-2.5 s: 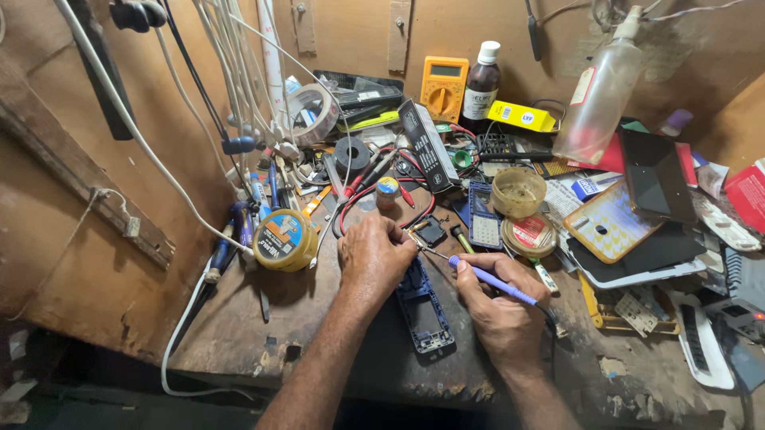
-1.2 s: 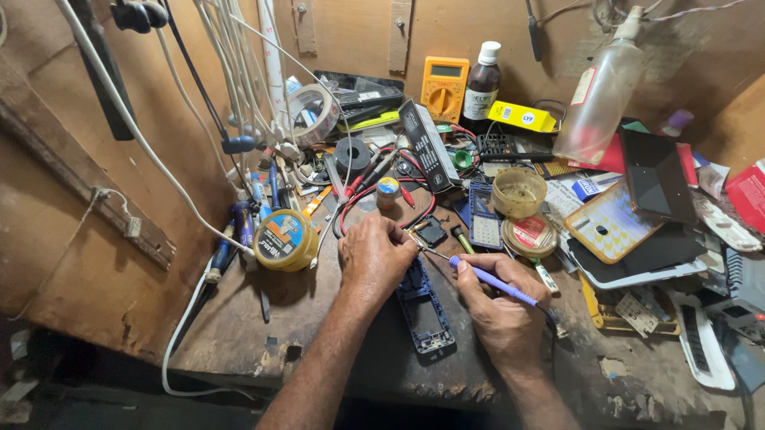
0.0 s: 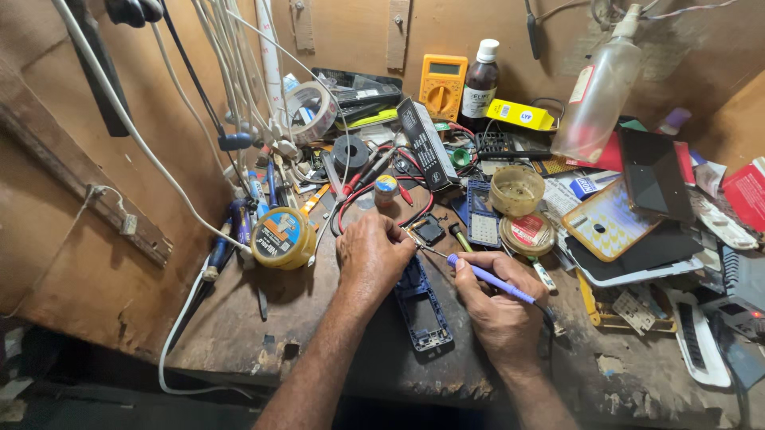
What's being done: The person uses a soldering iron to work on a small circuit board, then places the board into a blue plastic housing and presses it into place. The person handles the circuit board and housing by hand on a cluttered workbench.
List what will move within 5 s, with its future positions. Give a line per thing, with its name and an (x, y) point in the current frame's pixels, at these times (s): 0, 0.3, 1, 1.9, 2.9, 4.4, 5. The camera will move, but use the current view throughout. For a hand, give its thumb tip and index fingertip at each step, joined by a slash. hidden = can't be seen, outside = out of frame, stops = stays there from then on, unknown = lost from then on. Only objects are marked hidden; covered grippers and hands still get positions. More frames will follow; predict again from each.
purple soldering iron: (488, 277) (489, 277) (487, 277) (496, 275) (497, 273) (516, 263) (575, 271)
small circuit board with screen: (412, 236) (412, 237) (412, 237) (413, 239) (415, 240) (398, 247) (398, 247)
left hand: (407, 242)/(399, 245) (408, 242)/(400, 246) (409, 241)/(399, 245) (409, 242)/(400, 244) (406, 228)/(397, 234) (520, 270)/(526, 284) (578, 272)/(580, 285)
right hand: (459, 263)/(462, 257) (461, 262)/(464, 256) (460, 262)/(461, 256) (470, 259)/(472, 251) (473, 258)/(473, 249) (537, 287)/(531, 250) (616, 360)/(655, 340)

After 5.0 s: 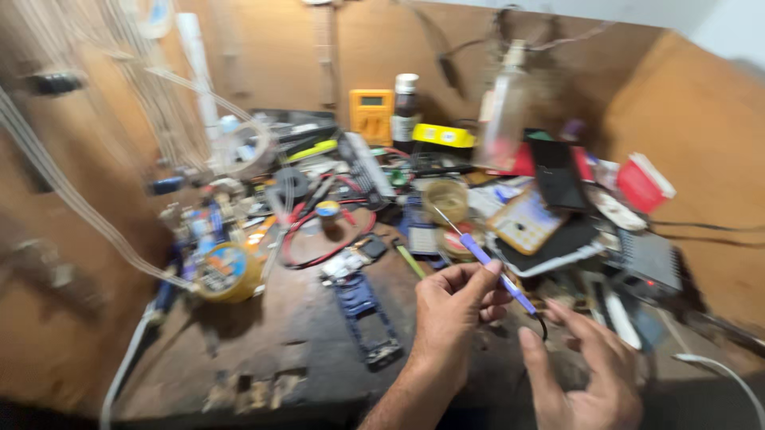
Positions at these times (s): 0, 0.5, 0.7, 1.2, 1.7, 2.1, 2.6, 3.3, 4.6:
purple soldering iron: (491, 265) (685, 328) (759, 343) (728, 326) hidden hidden hidden hidden hidden
small circuit board with screen: (343, 264) (343, 264) (343, 264) (343, 264) (343, 264) (343, 264) (335, 267) (334, 264) (348, 288)
blue plastic phone housing: (367, 320) (367, 320) (367, 320) (367, 320) (367, 320) (367, 320) (374, 311) (384, 270) (384, 248)
left hand: (493, 265)/(498, 277) (645, 318)/(650, 329) (620, 320)/(621, 319) (571, 304)/(580, 304) (429, 266)/(433, 250) (308, 279)/(309, 245) (315, 285)/(312, 251) (323, 287)/(313, 252) (343, 311)/(323, 279)
right hand: (533, 337)/(560, 314) (708, 355)/(722, 353) outside (743, 352)/(753, 355) unknown

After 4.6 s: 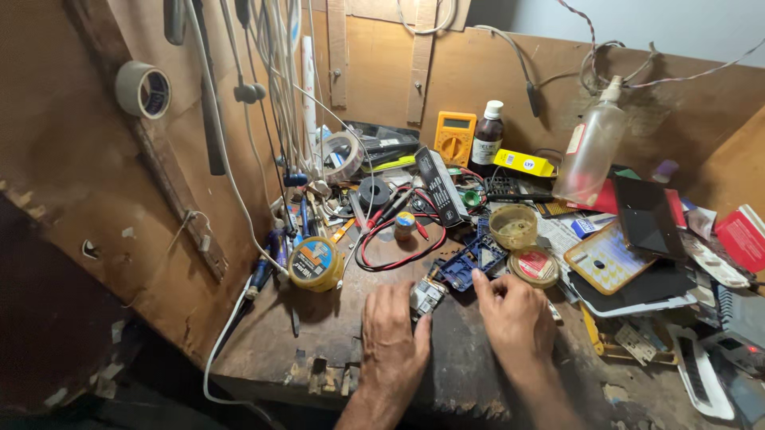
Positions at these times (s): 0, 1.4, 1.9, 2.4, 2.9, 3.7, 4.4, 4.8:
small circuit board with screen: (427, 295) (444, 295) (449, 299) (438, 293) (445, 296) stops
blue plastic phone housing: (471, 262) (434, 245) stops
green-handled screwdriver: (479, 279) (479, 279) (479, 279) (479, 279) (487, 287) (477, 272) (471, 265) (471, 265)
left hand: (423, 315)/(409, 282) (421, 311)/(416, 279) (392, 291)/(391, 269) (413, 302)/(410, 258) (416, 305)/(415, 258) (415, 304)/(416, 261) (419, 304)/(415, 255) (423, 306)/(417, 256)
right hand: (475, 276)/(489, 294) (442, 297)/(463, 289) (439, 302)/(456, 281) (450, 306)/(445, 278) (495, 315)/(509, 294) (496, 293)/(497, 283) (459, 308)/(465, 271) (476, 302)/(475, 275)

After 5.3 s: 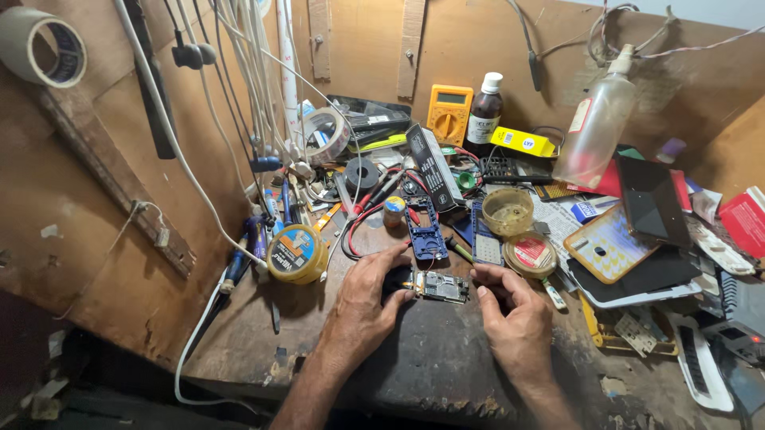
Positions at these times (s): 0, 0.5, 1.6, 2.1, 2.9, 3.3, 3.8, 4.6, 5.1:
small circuit board with screen: (440, 287) (441, 287) (455, 289) (452, 284) (431, 292) (440, 293) (431, 298) (446, 309) (445, 307)
blue plastic phone housing: (426, 231) (426, 231) (426, 231) (426, 231) (426, 231) (428, 236) (419, 243) (421, 253) (421, 253)
left hand: (411, 296)/(406, 241) (414, 296)/(406, 243) (440, 289)/(448, 279) (433, 282)/(438, 277) (404, 251)/(403, 244) (422, 248)/(397, 233) (405, 246)/(393, 231) (407, 289)/(398, 271) (403, 301)/(386, 277)
right hand: (481, 288)/(478, 268) (482, 287)/(481, 270) (483, 287)/(482, 276) (457, 294)/(462, 270) (471, 305)/(459, 280) (448, 304)/(456, 275) (439, 315)/(448, 290) (457, 330)/(467, 306) (452, 330)/(469, 302)

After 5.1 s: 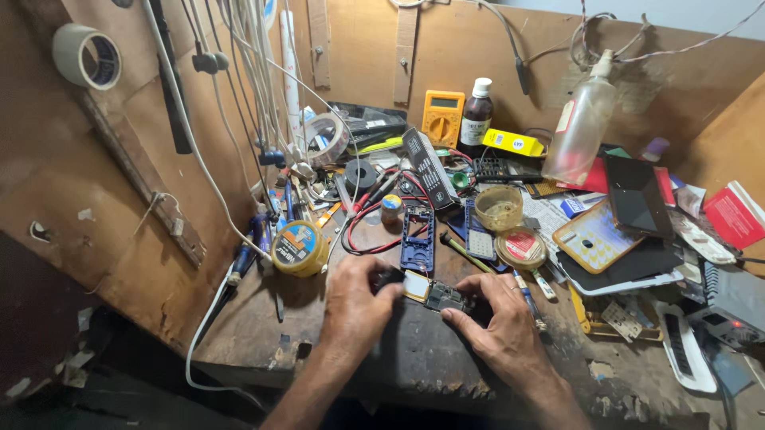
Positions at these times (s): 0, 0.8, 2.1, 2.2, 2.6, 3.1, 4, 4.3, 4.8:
small circuit board with screen: (439, 294) (445, 275) (431, 247) (431, 247) (440, 244) (437, 254) (417, 275) (417, 268) (413, 259)
blue plastic phone housing: (417, 239) (417, 239) (417, 239) (417, 239) (415, 253) (408, 259) (389, 268) (392, 256) (388, 258)
small black speaker module: (387, 279) (356, 267) hidden hidden hidden hidden hidden hidden hidden
left hand: (399, 289)/(382, 267) (425, 295)/(425, 264) (417, 244)/(398, 212) (417, 241)/(398, 211) (401, 251)/(393, 246) (388, 253)/(389, 248) (380, 246)/(384, 239) (383, 257)/(382, 228) (383, 261)/(390, 237)
right hand: (445, 314)/(461, 287) (465, 255)/(455, 259) (426, 268)/(424, 234) (425, 270)/(423, 235) (428, 259)/(436, 229) (427, 273)/(432, 240) (413, 297)/(411, 262) (411, 289)/(413, 256) (406, 278)/(409, 246)

